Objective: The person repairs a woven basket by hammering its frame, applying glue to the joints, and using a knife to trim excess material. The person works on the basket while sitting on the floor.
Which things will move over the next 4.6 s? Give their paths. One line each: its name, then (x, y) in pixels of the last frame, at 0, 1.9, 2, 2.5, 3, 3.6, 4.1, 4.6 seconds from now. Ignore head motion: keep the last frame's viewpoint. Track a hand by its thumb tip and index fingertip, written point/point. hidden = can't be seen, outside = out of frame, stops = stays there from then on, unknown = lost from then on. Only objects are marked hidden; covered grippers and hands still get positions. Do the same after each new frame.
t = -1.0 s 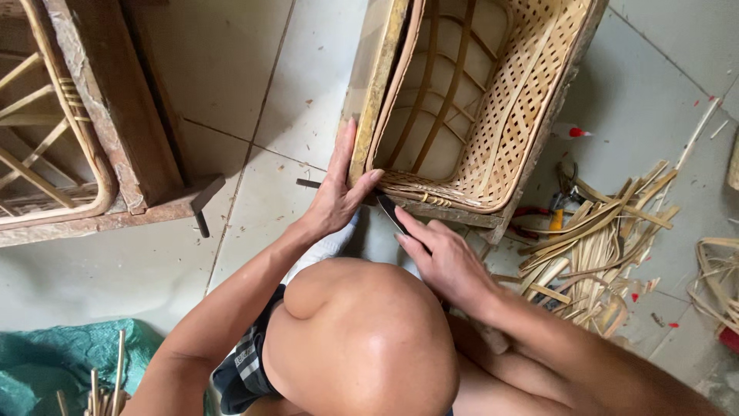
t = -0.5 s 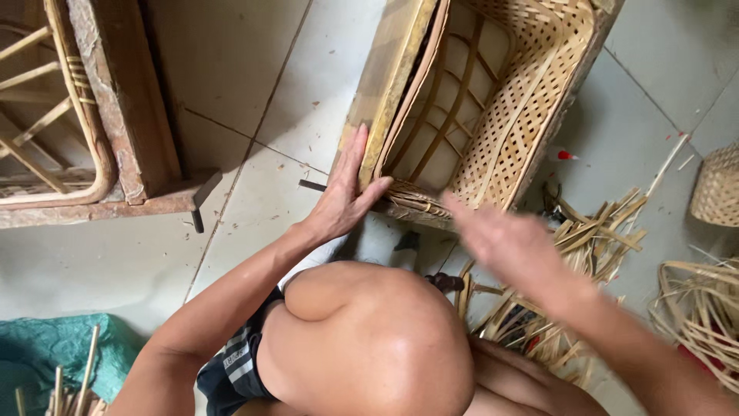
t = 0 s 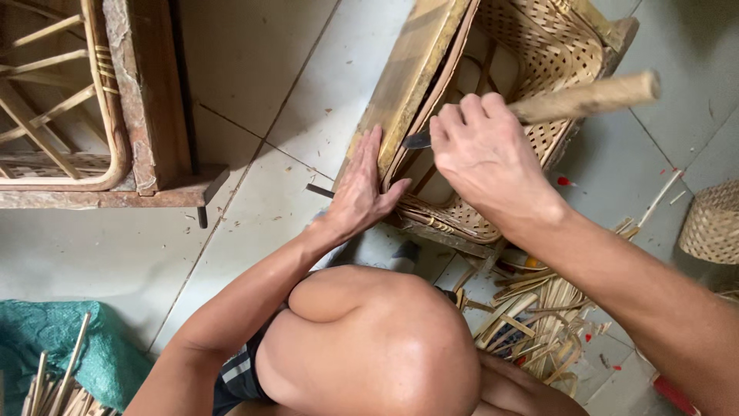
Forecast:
knife with long wooden handle: (525, 113) outside outside outside outside outside outside hidden
left hand: (406, 184)/(373, 125) (441, 77)/outside (445, 76)/outside (447, 74)/outside (450, 73)/outside (439, 79)/outside (428, 77)/outside (416, 70)/outside
right hand: (456, 147)/(459, 126) outside outside unknown

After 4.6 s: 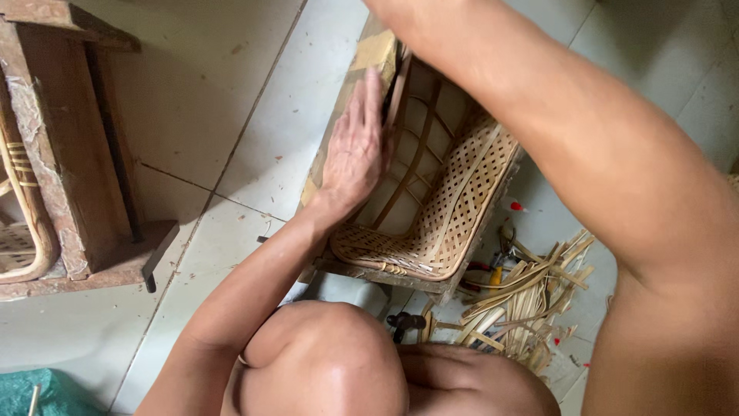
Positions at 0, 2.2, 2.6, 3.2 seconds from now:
knife with long wooden handle: hidden (593, 110) (558, 233) (551, 240)
right hand: (424, 25)/(429, 27) (573, 108)/(569, 113) (552, 205)/(546, 199) (530, 201)/(521, 198)

